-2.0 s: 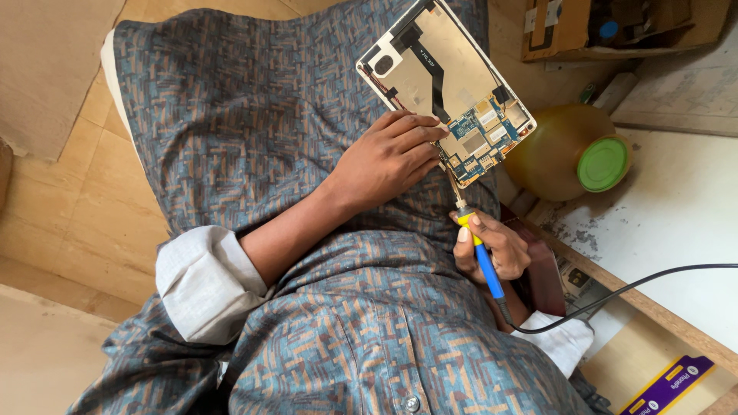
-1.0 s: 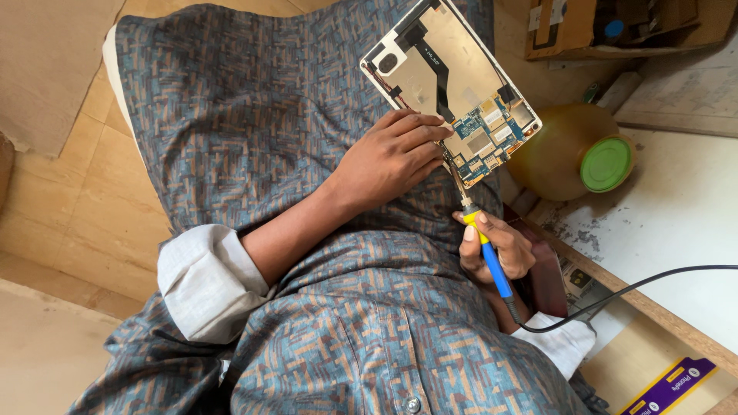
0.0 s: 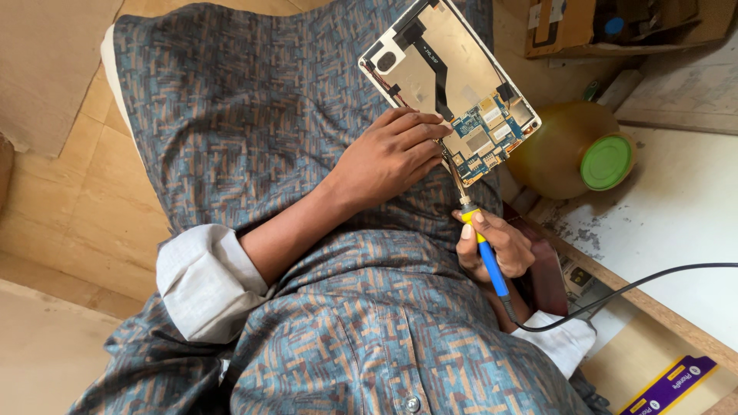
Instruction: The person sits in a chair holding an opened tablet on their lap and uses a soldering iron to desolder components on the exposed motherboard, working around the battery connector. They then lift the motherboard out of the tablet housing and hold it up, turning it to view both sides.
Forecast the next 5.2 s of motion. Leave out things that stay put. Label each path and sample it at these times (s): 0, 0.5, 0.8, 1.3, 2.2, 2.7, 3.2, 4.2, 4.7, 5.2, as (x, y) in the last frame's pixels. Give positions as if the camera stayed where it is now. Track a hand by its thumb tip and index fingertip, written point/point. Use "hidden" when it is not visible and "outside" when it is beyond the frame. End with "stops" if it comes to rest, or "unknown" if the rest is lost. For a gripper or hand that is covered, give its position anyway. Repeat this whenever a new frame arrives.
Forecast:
left hand: (446, 159)/(443, 146) (446, 159)/(443, 147) (445, 157)/(439, 147) (444, 157)/(439, 147) (443, 157)/(436, 147) (444, 157)/(440, 145) (445, 157)/(442, 143) (433, 156)/(439, 145) stops

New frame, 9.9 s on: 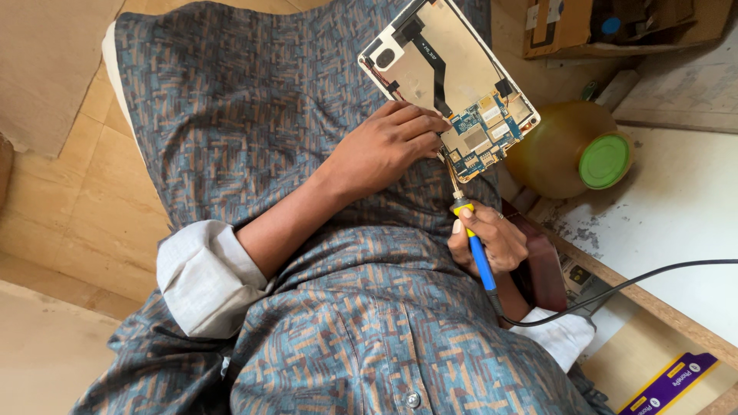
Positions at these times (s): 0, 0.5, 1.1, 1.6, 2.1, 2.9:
left hand: (435, 157)/(439, 139) (437, 160)/(437, 142) (435, 160)/(435, 143) (438, 161)/(435, 144) (436, 163)/(438, 143) (423, 167)/(426, 151)
right hand: (460, 216)/(464, 207) (464, 219)/(468, 210) (462, 216)/(466, 208) (465, 221)/(468, 211) (465, 224)/(469, 216) (473, 232)/(485, 220)

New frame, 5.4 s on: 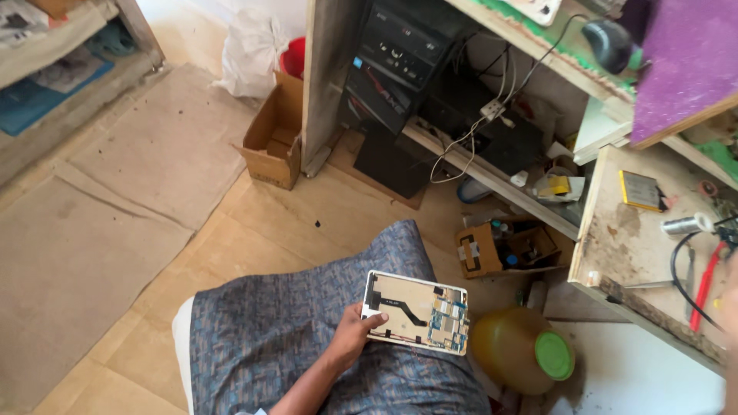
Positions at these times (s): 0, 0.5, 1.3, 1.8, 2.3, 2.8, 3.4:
opened white tablet housing: (415, 312) (355, 284) (308, 289) (312, 292) (306, 283) (307, 279) (285, 299)
blue tablet motherboard: (447, 319) (396, 269) (339, 268) (394, 233) (402, 253) (410, 256) (393, 261)
left hand: (395, 307)/(399, 301) (332, 302)/(333, 290) (292, 317)/(293, 306) (291, 322)/(289, 313) (281, 317)/(277, 301) (277, 314)/(277, 297) (256, 336)/(253, 318)
right hand: (718, 245)/(714, 230) (398, 292)/(419, 258) (321, 273)/(341, 229) (408, 220)/(401, 215) (423, 244)/(417, 236) (432, 250)/(427, 239) (414, 261)/(414, 242)

